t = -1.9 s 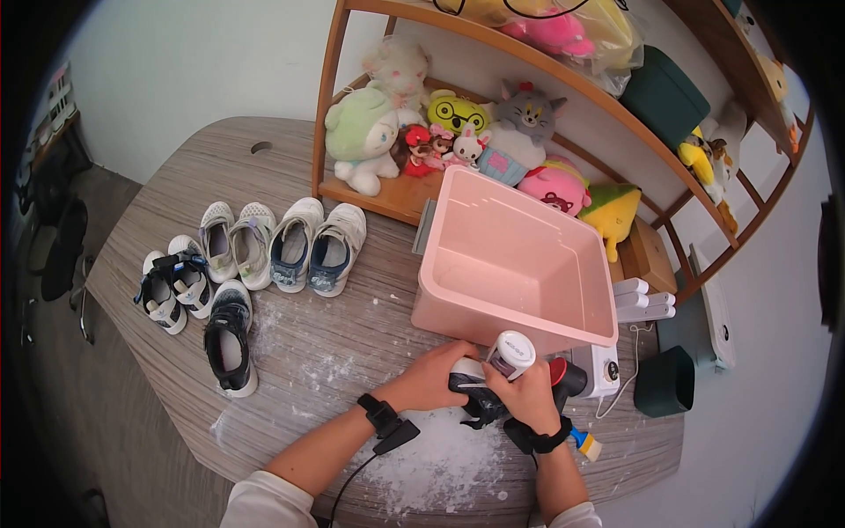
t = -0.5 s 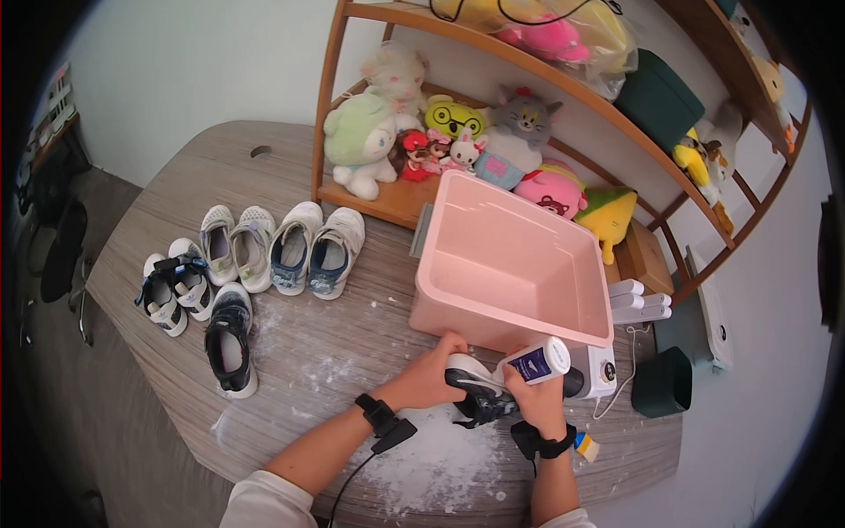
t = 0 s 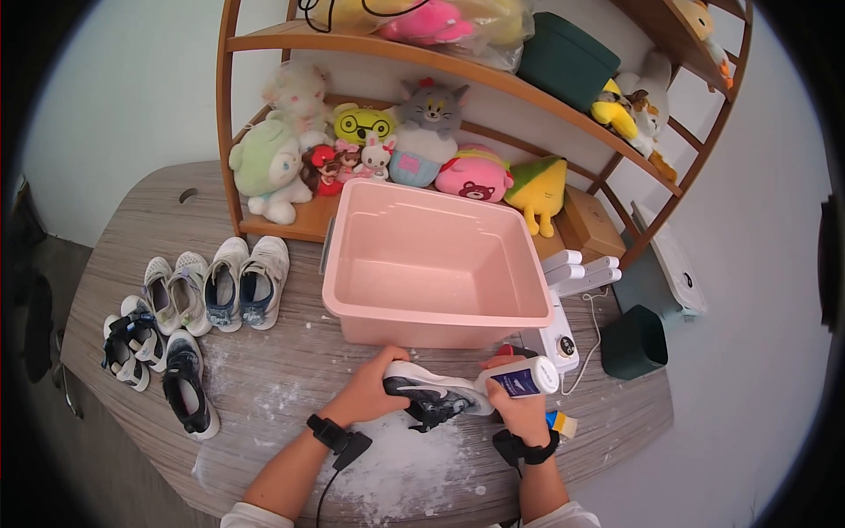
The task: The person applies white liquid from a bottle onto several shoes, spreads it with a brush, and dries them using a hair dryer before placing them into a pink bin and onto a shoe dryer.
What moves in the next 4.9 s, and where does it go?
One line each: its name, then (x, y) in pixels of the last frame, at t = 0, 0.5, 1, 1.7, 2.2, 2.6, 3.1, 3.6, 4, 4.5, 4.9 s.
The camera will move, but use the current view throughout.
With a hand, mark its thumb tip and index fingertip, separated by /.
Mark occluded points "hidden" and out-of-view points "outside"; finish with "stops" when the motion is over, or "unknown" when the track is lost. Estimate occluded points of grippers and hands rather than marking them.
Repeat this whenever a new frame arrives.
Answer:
black sneaker with white sole: (436, 395) (442, 384) (437, 380) (446, 380) (437, 376) stops
white bottle with purple label: (522, 379) (550, 391) (544, 395) (555, 397) stops
black and red hair dryer: (512, 354) (512, 354) (512, 354) (522, 355) (530, 356) (516, 370) (516, 371) (516, 368) (515, 371) (506, 388) (477, 409)
left hand: (406, 401)/(406, 361) (414, 393)/(419, 358) (409, 383)/(414, 366) (423, 415)/(433, 364) (417, 397)/(412, 360) (418, 403)/(412, 381) (419, 408)/(414, 385) (416, 407)/(409, 387) (417, 409)/(406, 390) stops
right hand: (486, 385)/(491, 368) (550, 405)/(559, 385) (546, 409)/(557, 388) (494, 388)/(525, 361) (526, 385)/(543, 359) (513, 386)/(518, 361) (514, 384)/(504, 393) (515, 378)/(506, 387) (511, 384)/(504, 386) (483, 411)/(485, 388) (464, 432)/(475, 410)

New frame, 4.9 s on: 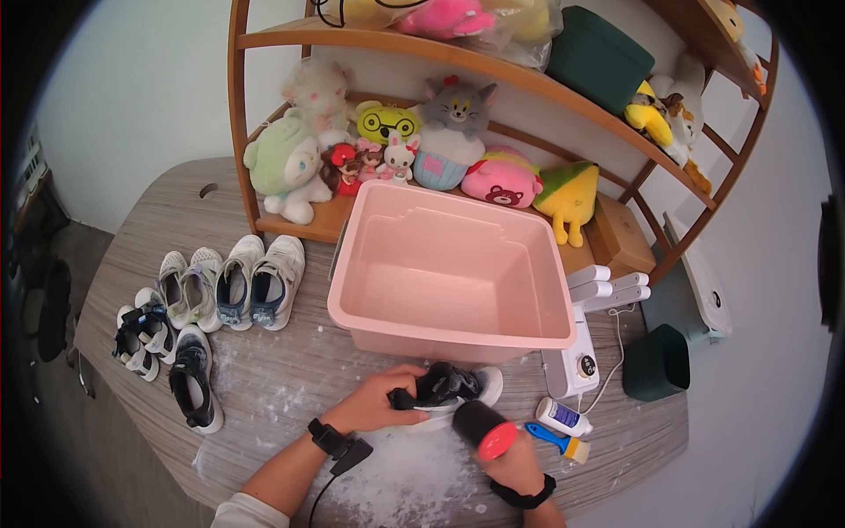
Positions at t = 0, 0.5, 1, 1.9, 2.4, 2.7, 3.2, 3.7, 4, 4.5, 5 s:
black sneaker with white sole: (449, 391) (447, 388) (449, 390) (450, 390) (445, 389) (449, 388) (452, 390) (460, 396) (442, 420) (426, 413) (430, 411)
black and red hair dryer: (485, 430) (468, 436) (461, 437) (418, 453) (491, 420) (469, 433) (518, 405) (532, 397) (524, 408) (497, 438) (501, 452)
left hand: (423, 419)/(407, 403) (428, 416)/(406, 405) (429, 411)/(408, 407) (429, 408)/(408, 406) (428, 408)/(407, 405) (429, 409)/(409, 406) (432, 410)/(417, 395) (430, 414)/(438, 385) (400, 406)/(431, 396) (395, 388)/(398, 359) (401, 394)/(397, 371)
right hand: (471, 449)/(484, 428) (462, 454)/(479, 436) (458, 453)/(473, 436) (428, 464)/(438, 451) (476, 439)/(491, 422) (462, 450)/(479, 429) (504, 421)/(512, 405) (520, 417)/(525, 400) (513, 433)/(516, 413) (494, 465)/(498, 439) (500, 475)/(504, 448)

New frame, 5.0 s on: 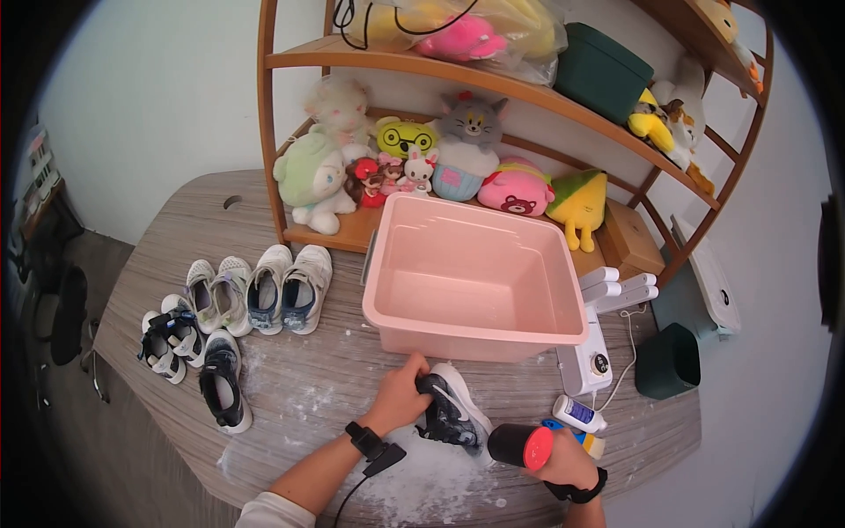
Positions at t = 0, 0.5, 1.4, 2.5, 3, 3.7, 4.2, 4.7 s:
black sneaker with white sole: (453, 408) (444, 436) (443, 437) (434, 445) (439, 438) (420, 409) (419, 409) (440, 423)
black and red hair dryer: (520, 446) (495, 422) (493, 392) (494, 391) (493, 388) (502, 395) (499, 396) (505, 400)
left hand: (426, 392)/(422, 370) (438, 399)/(435, 384) (442, 399)/(437, 385) (441, 416)/(447, 405) (437, 409)/(451, 392) (437, 391)/(445, 369) (434, 388)/(443, 372) (436, 393)/(452, 387)
right hand: (520, 467)/(523, 441) (488, 449)/(499, 417) (476, 415)/(496, 385) (495, 411)/(503, 402) (494, 409)/(508, 397) (510, 417)/(531, 395) (504, 421)/(527, 390) (465, 455)/(474, 425)

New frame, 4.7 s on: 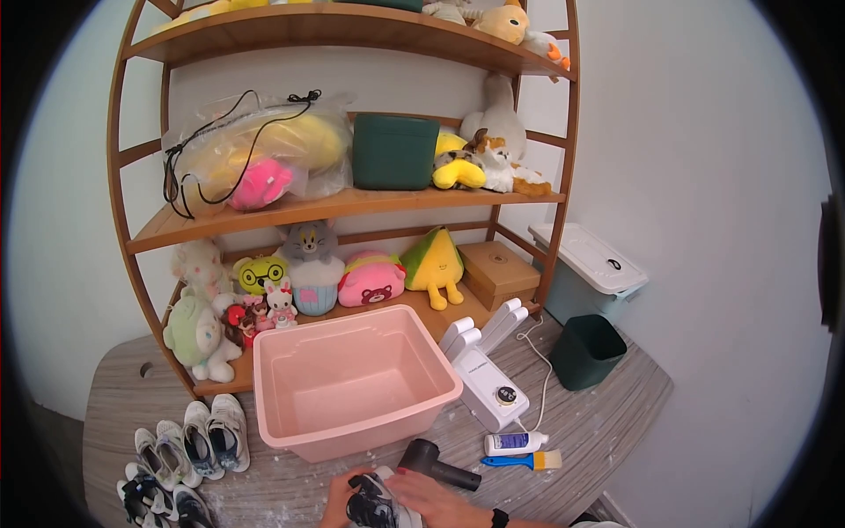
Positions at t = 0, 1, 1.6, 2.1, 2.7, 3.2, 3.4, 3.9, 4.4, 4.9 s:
black sneaker with white sole: (376, 503) (525, 332) (469, 313) (472, 326) (473, 332) stops
black sneaker with white sole: (193, 510) (193, 510) (193, 510) (193, 510) (193, 510) (193, 510) (193, 510) (193, 510) (196, 517) (281, 519)
left hand: (367, 481)/(379, 471) (378, 480)/(382, 476) (381, 481)/(383, 478) (379, 483)/(382, 477) (381, 482)/(383, 478) (378, 476)/(384, 492) (376, 473)/(383, 491) (328, 466)/(325, 463) outside outside
right hand: (408, 520)/(393, 496) (511, 348)/(559, 303) (454, 337)/(495, 292) (451, 347)/(498, 307) (457, 358)/(501, 316) (449, 449)/(461, 426) (425, 477)/(434, 440) (424, 487)/(424, 443) (429, 482)/(425, 442) (434, 475)/(435, 437)

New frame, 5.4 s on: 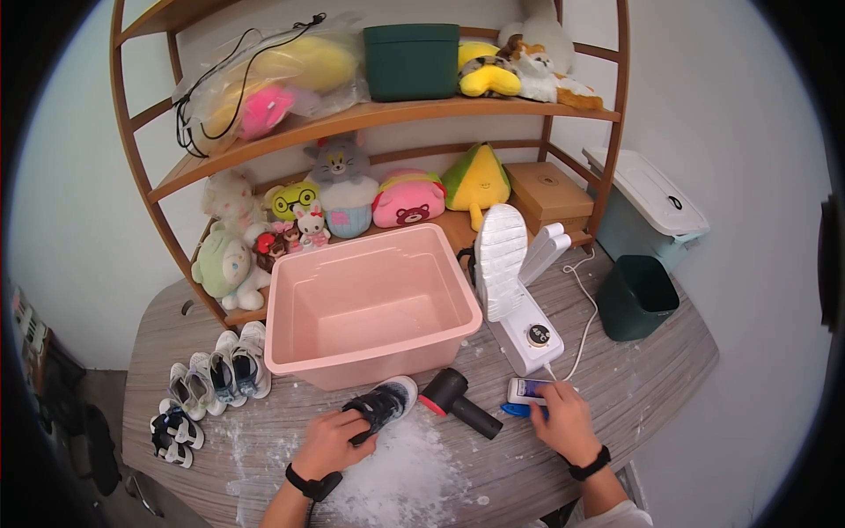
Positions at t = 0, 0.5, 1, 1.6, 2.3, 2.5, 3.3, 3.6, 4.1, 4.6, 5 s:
black sneaker with white sole: (378, 408) (360, 404) (345, 404) (345, 405) (345, 408) (348, 409) (351, 405) (342, 403) (355, 404) stops
blue-handled brush: (520, 411) (501, 417) (301, 437) (273, 401) (275, 413) (273, 394) (301, 377) (273, 374) (329, 373) (343, 372) (326, 374)
left hand: (371, 439)/(363, 430) (357, 431)/(345, 417) (339, 421)/(333, 422) (325, 401)/(330, 413) (313, 401)/(335, 426) (339, 412)/(336, 425) (355, 430)/(343, 422) (351, 426)/(339, 416) (362, 431)/(339, 391) (364, 433)/(341, 395) (363, 432)/(344, 396)
right hand: (534, 410)/(540, 389) (540, 428)/(537, 411) (388, 465)/(385, 456) (358, 417)/(359, 418) (348, 437)/(349, 431) (363, 413)/(365, 410) (381, 376)/(397, 388) (363, 393)/(378, 402) (382, 373)/(400, 383) (380, 376)/(397, 387) (369, 383)/(386, 398)

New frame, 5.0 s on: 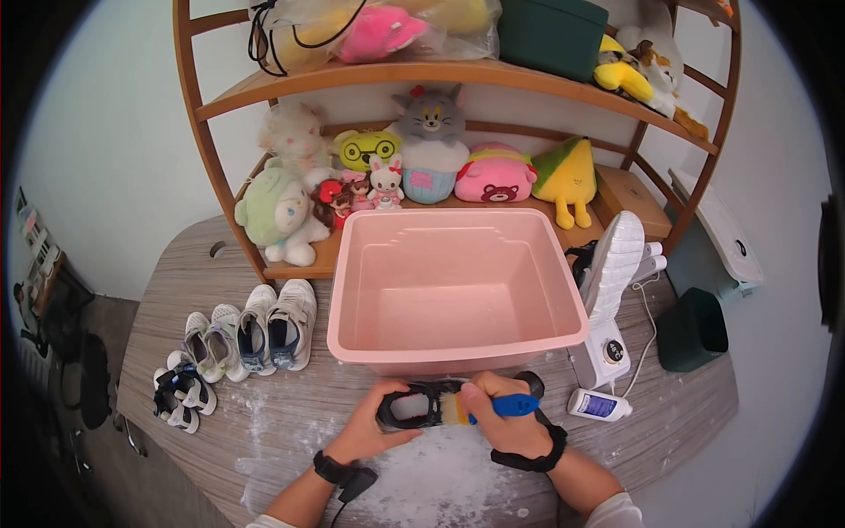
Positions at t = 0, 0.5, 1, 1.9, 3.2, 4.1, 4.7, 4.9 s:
black sneaker with white sole: (425, 405) (428, 410) (430, 419) (429, 445) (428, 446) (424, 436) (428, 438) (430, 427)
blue-handled brush: (488, 407) (506, 392) (482, 398) (480, 410) (463, 419) (555, 401) (574, 381) (566, 382)
left hand: (420, 432)/(405, 388) (400, 411)/(399, 389) (398, 417)/(408, 393) (396, 425)/(405, 407) (398, 422)/(410, 404) (404, 420)/(406, 393) (404, 456)/(414, 400) (407, 446)/(405, 392)
right hand: (461, 388)/(474, 405) (477, 372)/(492, 392) (459, 388)/(473, 399) (443, 408)/(468, 425) (445, 402)/(457, 422) (545, 415)/(547, 406) (571, 396)/(579, 381) (555, 406)/(564, 387)

